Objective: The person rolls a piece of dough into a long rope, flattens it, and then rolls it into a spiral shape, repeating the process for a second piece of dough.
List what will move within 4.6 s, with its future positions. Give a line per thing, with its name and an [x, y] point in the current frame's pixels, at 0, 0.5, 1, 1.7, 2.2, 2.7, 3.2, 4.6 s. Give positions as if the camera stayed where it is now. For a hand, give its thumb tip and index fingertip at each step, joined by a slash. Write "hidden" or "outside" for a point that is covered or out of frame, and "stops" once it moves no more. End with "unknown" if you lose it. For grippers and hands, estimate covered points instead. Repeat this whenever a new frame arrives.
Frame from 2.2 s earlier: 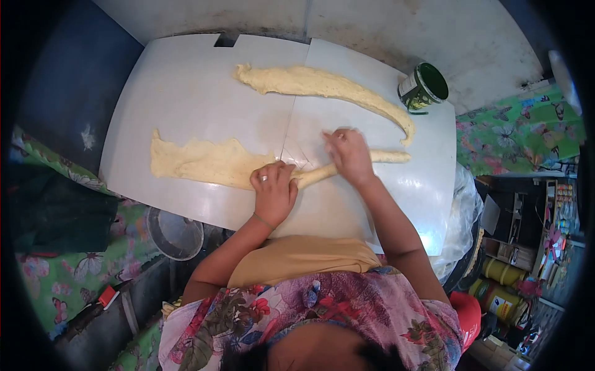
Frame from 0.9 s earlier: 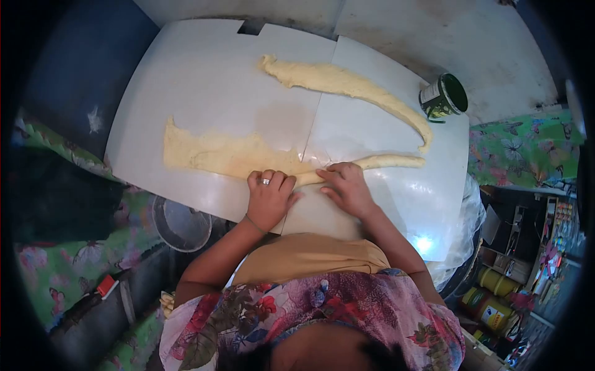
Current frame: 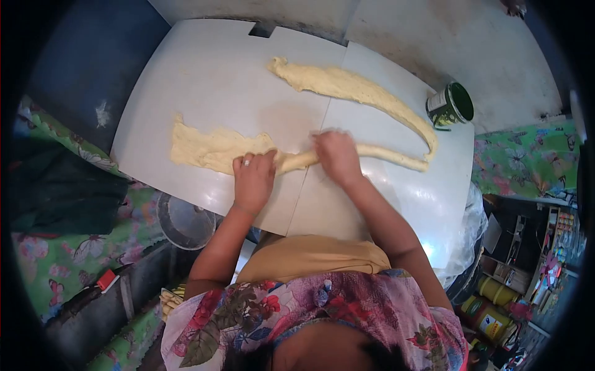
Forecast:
long yellow dough piece: [297, 161] [298, 153] [294, 143] [274, 146] [268, 150] [266, 135] [260, 125] [265, 122]
left hand: [279, 170]/[273, 156] [254, 164]/[252, 153] [241, 157]/[236, 147] [230, 161]/[230, 149] [225, 177]/[220, 169] [215, 165]/[208, 148] [187, 140]/[182, 137] [186, 161]/[178, 150]
right hand: [313, 155]/[314, 140] [307, 148]/[303, 132] [305, 126]/[305, 103] [277, 154]/[280, 137] [276, 159]/[276, 140] [253, 149]/[247, 130] [256, 115]/[254, 96] [221, 141]/[216, 123]

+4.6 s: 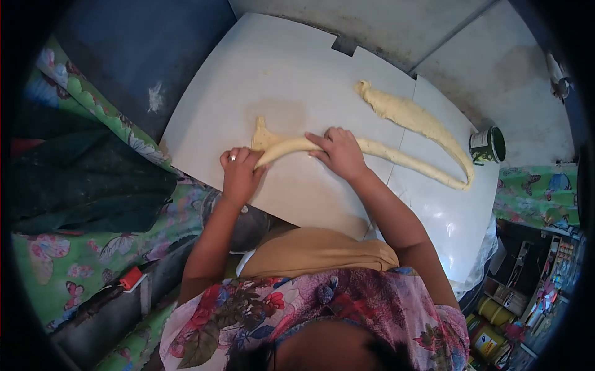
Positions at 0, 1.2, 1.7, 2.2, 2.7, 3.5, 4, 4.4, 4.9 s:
left hand: [269, 169]/[259, 155] [291, 119]/[289, 93] [267, 166]/[268, 146] [258, 149]/[257, 134] [249, 134]/[251, 119] [265, 165]/[268, 138] [271, 161]/[265, 148] [258, 118]/[259, 122] [262, 120]/[260, 119]
right hand: [312, 155]/[309, 136] [288, 169]/[281, 140] [289, 168]/[281, 141] [295, 143]/[292, 130] [294, 134]/[292, 115] [310, 178]/[303, 148] [303, 168]/[294, 142] [300, 177]/[288, 154] [277, 171]/[272, 142]

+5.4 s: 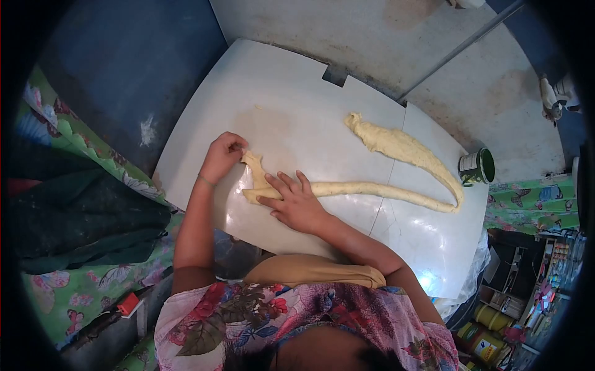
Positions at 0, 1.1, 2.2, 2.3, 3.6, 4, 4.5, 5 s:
long yellow dough piece: [358, 188] [354, 192] [357, 188] [357, 187] [356, 180] [369, 172] [358, 173] [367, 201]
left hand: [239, 153]/[244, 142] [274, 207]/[262, 181] [266, 193]/[261, 172] [264, 195]/[258, 181] [266, 173]/[262, 155] [285, 117]/[273, 99] [293, 195]/[285, 163] [293, 184]/[285, 157]
right hand: [274, 214]/[260, 197] [262, 147]/[266, 121] [285, 190]/[278, 167] [288, 191]/[280, 173] [284, 184]/[281, 160] [310, 123]/[323, 99] [351, 168]/[358, 142] [347, 246]/[352, 214]

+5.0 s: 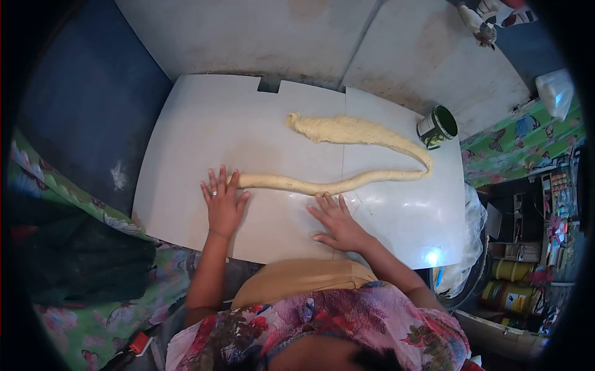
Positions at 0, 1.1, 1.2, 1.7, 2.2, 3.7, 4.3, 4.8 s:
long yellow dough piece: [321, 189] [350, 196] [346, 195] [339, 187] [346, 182] [448, 214] [479, 263] [490, 287]
left hand: [248, 192]/[235, 170] [281, 198]/[263, 178] [281, 198]/[264, 178] [283, 197]/[263, 177] [279, 189]/[260, 170] [440, 231]/[440, 209] [465, 267]/[470, 252] [494, 291]/[495, 285]
right hand: [315, 238]/[310, 206] [389, 251]/[386, 228] [397, 220]/[398, 196] [354, 214]/[349, 187] [369, 194]/[371, 180] [453, 223]/[457, 212] [487, 272]/[490, 255] [484, 293]/[488, 277]

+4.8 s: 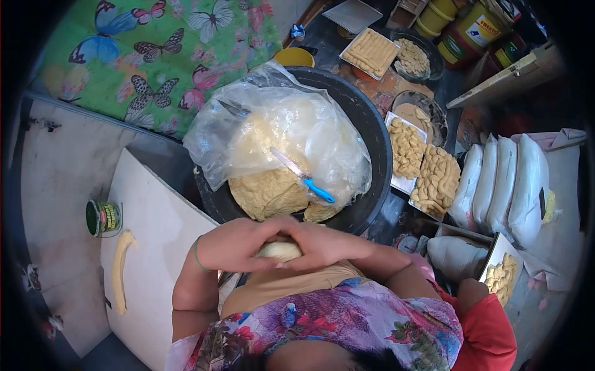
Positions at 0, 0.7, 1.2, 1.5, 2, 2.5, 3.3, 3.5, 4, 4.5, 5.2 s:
long yellow dough piece: [118, 269] [118, 269] [118, 269] [118, 269] [118, 280] [117, 294] [158, 313] [157, 313] [163, 303] [167, 295] [165, 300]
left hand: [280, 266]/[295, 221] [291, 238]/[295, 201] [177, 271]/[160, 263] [149, 299]/[137, 300] [124, 281]/[108, 280] [114, 294]/[111, 292] [148, 331]/[136, 325] [150, 310]/[139, 296] [188, 275]/[165, 248] [214, 248]/[189, 219] [212, 281]/[193, 262]
right hand: [287, 266]/[266, 229] [414, 115]/[427, 97] [196, 265]/[178, 242] [141, 252]/[132, 227] [115, 275]/[112, 269] [101, 319]/[92, 309] [182, 277]/[163, 264] [172, 279]/[166, 270] [182, 253]/[170, 230] [182, 195]/[175, 194] [156, 242]/[143, 222]

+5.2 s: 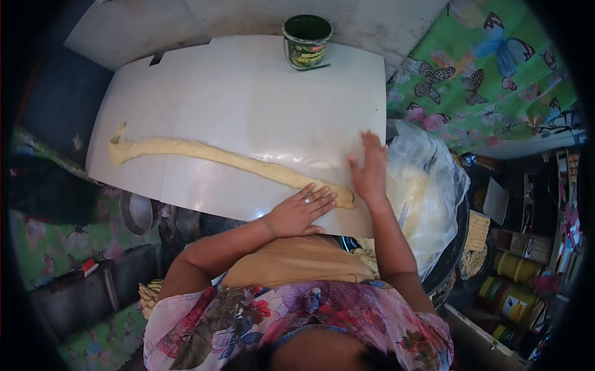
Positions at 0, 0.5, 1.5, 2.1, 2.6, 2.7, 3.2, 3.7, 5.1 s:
long yellow dough piece: [237, 161] [228, 156] [209, 150] [194, 148] [186, 146] [186, 145] [174, 146] [166, 145] [153, 147]
left hand: [323, 232]/[333, 202] [323, 228]/[331, 202] [268, 202]/[271, 178] [227, 189]/[228, 167] [218, 192]/[222, 174] [219, 191]/[223, 174] [164, 171]/[161, 159] [121, 142]/[110, 152] [93, 144]/[85, 145]
right hand: [348, 155]/[363, 132] [304, 146]/[305, 121] [257, 129]/[259, 106] [226, 131]/[229, 107] [211, 119]/[217, 96] [203, 121]/[208, 97] [174, 165]/[172, 138] [153, 165]/[147, 140] [98, 166]/[95, 145]

